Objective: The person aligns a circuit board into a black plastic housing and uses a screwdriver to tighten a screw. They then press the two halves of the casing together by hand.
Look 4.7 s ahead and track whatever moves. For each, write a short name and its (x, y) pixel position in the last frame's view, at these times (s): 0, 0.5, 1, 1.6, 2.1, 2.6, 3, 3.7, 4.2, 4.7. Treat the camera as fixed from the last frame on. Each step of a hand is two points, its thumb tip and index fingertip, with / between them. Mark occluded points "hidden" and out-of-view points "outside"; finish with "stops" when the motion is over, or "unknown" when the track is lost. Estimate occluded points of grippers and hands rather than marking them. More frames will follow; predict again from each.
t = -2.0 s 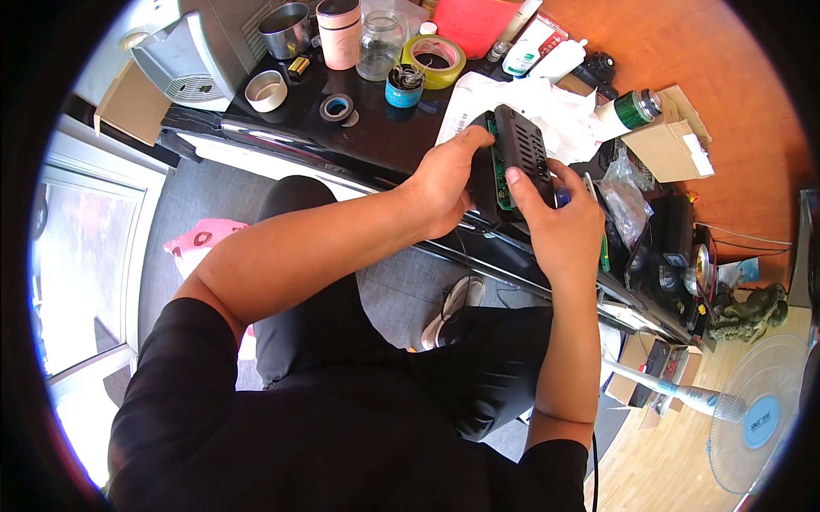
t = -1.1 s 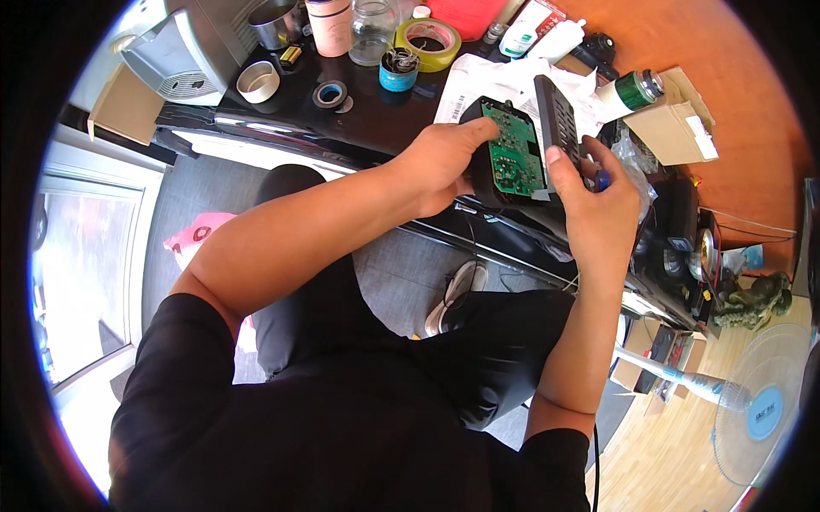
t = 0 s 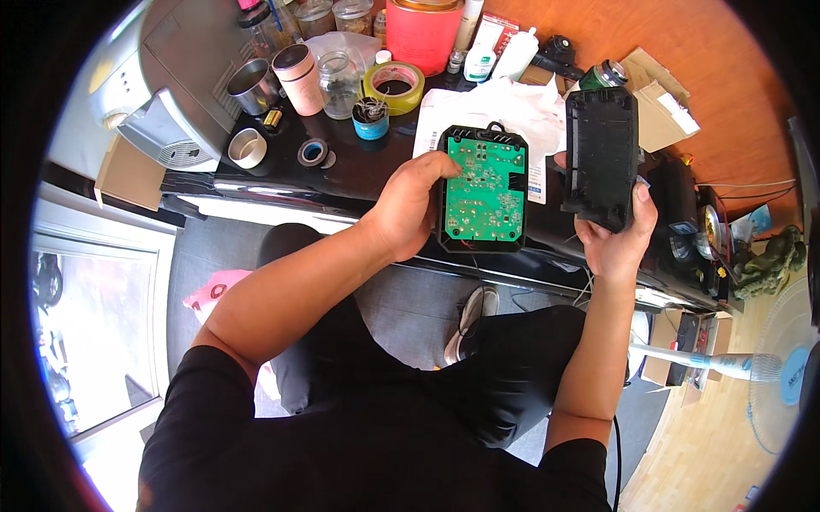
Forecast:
black vented casing cover: (601, 157) (603, 156) (583, 154) (567, 168) stops
blue-handled screwdriver: (642, 183) (620, 178) (607, 176) (651, 196) (543, 281) (516, 280) (527, 287) (526, 291) (512, 291) (541, 291)
black power cord with plug: (475, 265) (480, 272) (482, 261) (476, 269) (478, 283) (480, 282) hidden hidden hidden hidden
left hand: (458, 165)/(470, 167) (454, 166)/(470, 166) (439, 152)/(465, 152) (439, 159)/(470, 160) (435, 163)/(465, 143) (433, 158)/(464, 151) (436, 155)/(476, 155) (443, 160)/(484, 164) (446, 166)/(482, 169) (450, 165)/(488, 172)
right hand: (647, 183)/(592, 147) (646, 177)/(595, 145) (579, 159)/(609, 165) (635, 171)/(619, 170) (560, 257)/(531, 276) (517, 266)/(508, 278) (530, 276)/(520, 281) (525, 287)/(520, 292) (508, 287)/(510, 291) (551, 278)/(538, 291)

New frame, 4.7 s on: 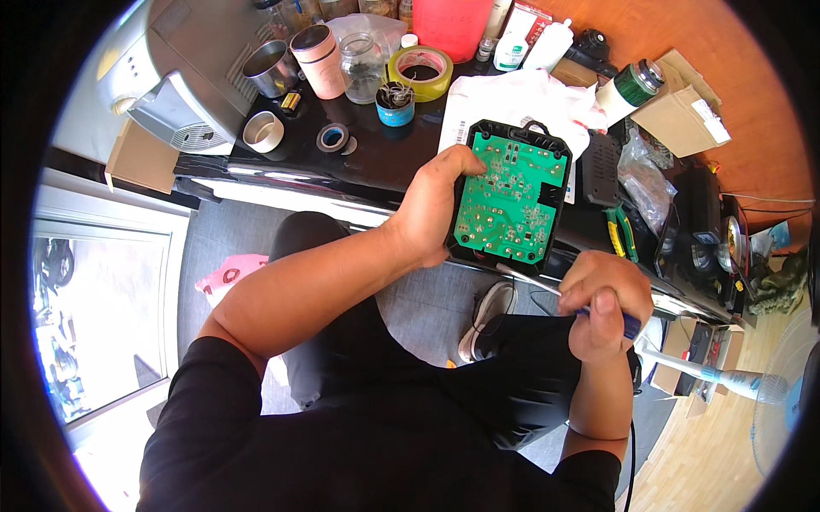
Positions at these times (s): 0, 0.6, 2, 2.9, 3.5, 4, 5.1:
blue-handled screwdriver: (573, 303) (555, 303) (557, 292) (580, 275) (545, 281) (565, 284) hidden
left hand: (482, 159)/(521, 169) (480, 160)/(520, 169) (483, 160)/(519, 170) (479, 158)/(515, 168) (473, 155)/(510, 167) (474, 159)/(511, 166) (484, 164)/(505, 170)
right hand: (584, 291)/(568, 302) (554, 292)/(549, 300) (564, 271)/(551, 289) (612, 252)/(575, 270) (549, 265)/(544, 274) (584, 268)/(562, 280) (598, 205)/(634, 197)

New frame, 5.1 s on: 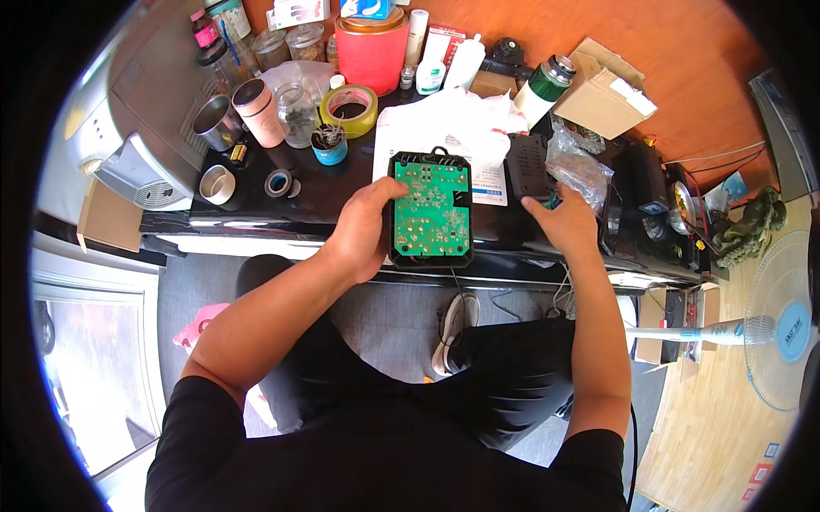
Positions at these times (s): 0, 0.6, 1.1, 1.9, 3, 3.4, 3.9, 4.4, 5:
black plastic housing with green circuit board: (430, 210) (431, 209) (443, 204) (436, 198) (428, 196) (421, 190) (415, 183) (397, 180) (432, 258)
black vented casing cover: (529, 166) (526, 154) (515, 164) (459, 181) (434, 178) (429, 174) (433, 170) (419, 176) (431, 269)
blue-handled screwdriver: hidden hidden hidden (505, 224) (488, 203) (487, 205) (479, 214) (471, 224) hidden
left hand: (404, 186)/(426, 187) (405, 190)/(419, 181) (418, 185)/(426, 180) (423, 181)/(427, 184) (421, 177)/(418, 186) (418, 171)/(419, 183) (410, 162)/(423, 168) (425, 171)/(411, 163) (425, 274)/(423, 221)
right hand: (528, 200)/(565, 185) (515, 177)/(554, 162) (535, 181)/(514, 173) (457, 217)/(503, 181) (444, 200)/(491, 173) (435, 202)/(481, 172) (434, 208)/(483, 166) (420, 222)/(466, 164) (445, 282)/(450, 239)

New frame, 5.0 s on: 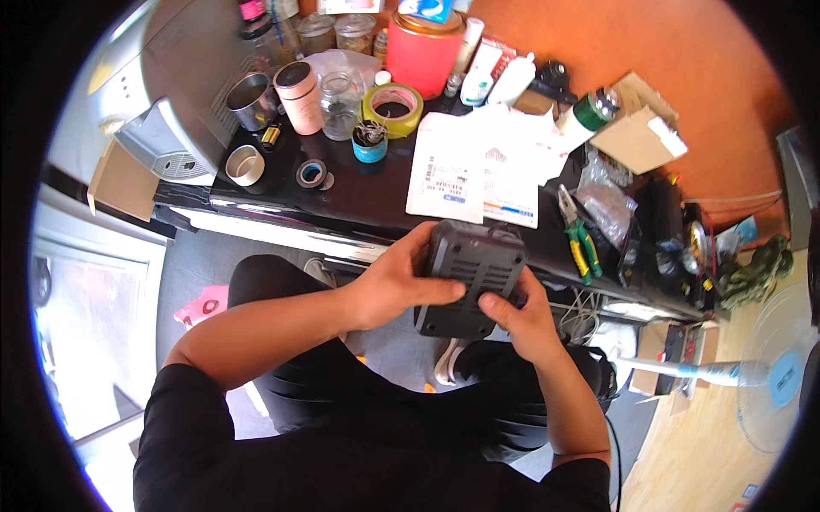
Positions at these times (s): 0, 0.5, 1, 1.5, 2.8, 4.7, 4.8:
black plastic housing with green circuit board: (469, 274) (451, 291) (449, 301) (449, 299) (452, 298) (457, 276) (461, 276)
black vented casing cover: (471, 287) (449, 316) (449, 332) (455, 327) (449, 324) (452, 289) (452, 294)
blue-handled screwdriver: hidden hidden (513, 313) (515, 313) (508, 315) (508, 297) (510, 297)
black power cord with plug: hidden (476, 301) (474, 322) (480, 318) (475, 318) (492, 249) (493, 252)
left hand: (465, 291)/(464, 236) (438, 336)/(450, 267) (432, 327)/(457, 267) (433, 321)/(458, 267) (427, 330)/(457, 269) (456, 294)/(458, 236) (453, 302)/(458, 242)
right hand: (479, 299)/(486, 256) (443, 336)/(464, 272) (465, 335)/(480, 270) (467, 339)/(484, 260) (463, 335)/(474, 270) (464, 306)/(473, 262) (463, 309)/(475, 260)

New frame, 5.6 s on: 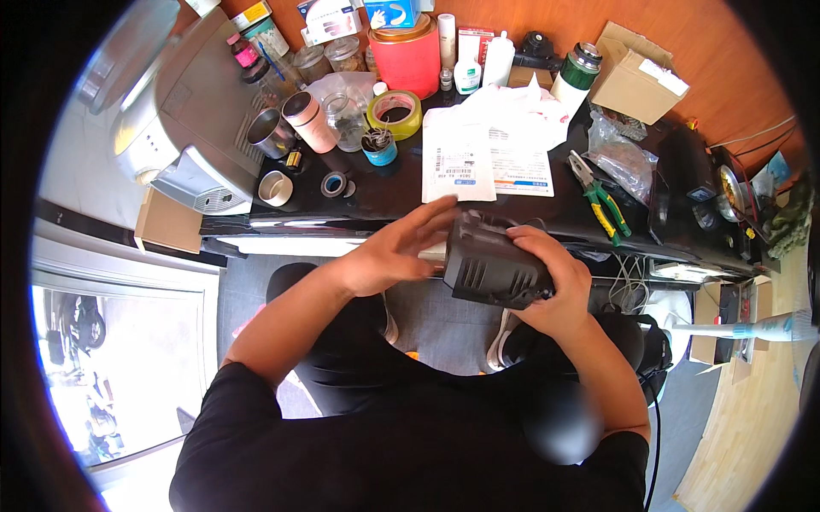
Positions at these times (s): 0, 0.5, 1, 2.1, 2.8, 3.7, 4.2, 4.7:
black plastic housing with green circuit board: (495, 260) (468, 261) (452, 232) (438, 199) (448, 189) (412, 174) (401, 187) (422, 196)
black vented casing cover: (492, 296) (464, 308) hidden hidden hidden hidden hidden hidden
blue-handled screwdriver: hidden hidden (521, 289) (553, 168) (552, 176) stops
black power cord with plug: (523, 296) (487, 323) (481, 288) (505, 250) (517, 237) (533, 276) (511, 275) (455, 298)
left hand: (438, 278)/(462, 207) (452, 263)/(475, 246) (442, 246)/(450, 217) (425, 206)/(436, 191) (443, 221)/(434, 166) (388, 189)/(407, 165) (383, 199)/(398, 171) (411, 204)/(422, 177)
right hand: (500, 288)/(517, 240) (497, 284)/(485, 275) (502, 273)/(498, 238) (560, 174)/(558, 160) (521, 242)/(524, 219) (534, 317)/(541, 313) (485, 302)/(490, 297) (465, 319)/(471, 317)

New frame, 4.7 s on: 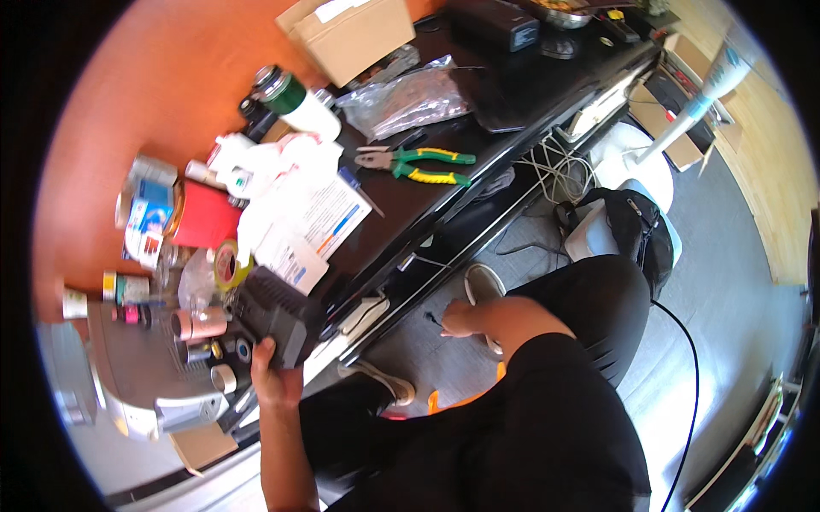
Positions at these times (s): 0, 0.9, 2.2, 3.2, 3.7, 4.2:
black plastic housing with green circuit board: (277, 316) (307, 308) (345, 301) (358, 298) (345, 282) (363, 270)
black power cord with plug: (433, 319) (562, 186) (531, 162) (572, 134) (583, 125) hidden
left hand: (267, 336)/(271, 298) (297, 334)/(301, 294) (331, 316)/(339, 288) (351, 313)/(347, 289) (335, 298)/(330, 277) (359, 284)/(349, 268)
right hand: (455, 328)/(460, 321) (567, 182)/(567, 175) (535, 162)/(534, 163) (568, 133)/(572, 138) (572, 131)/(572, 133) (567, 137)/(569, 138)

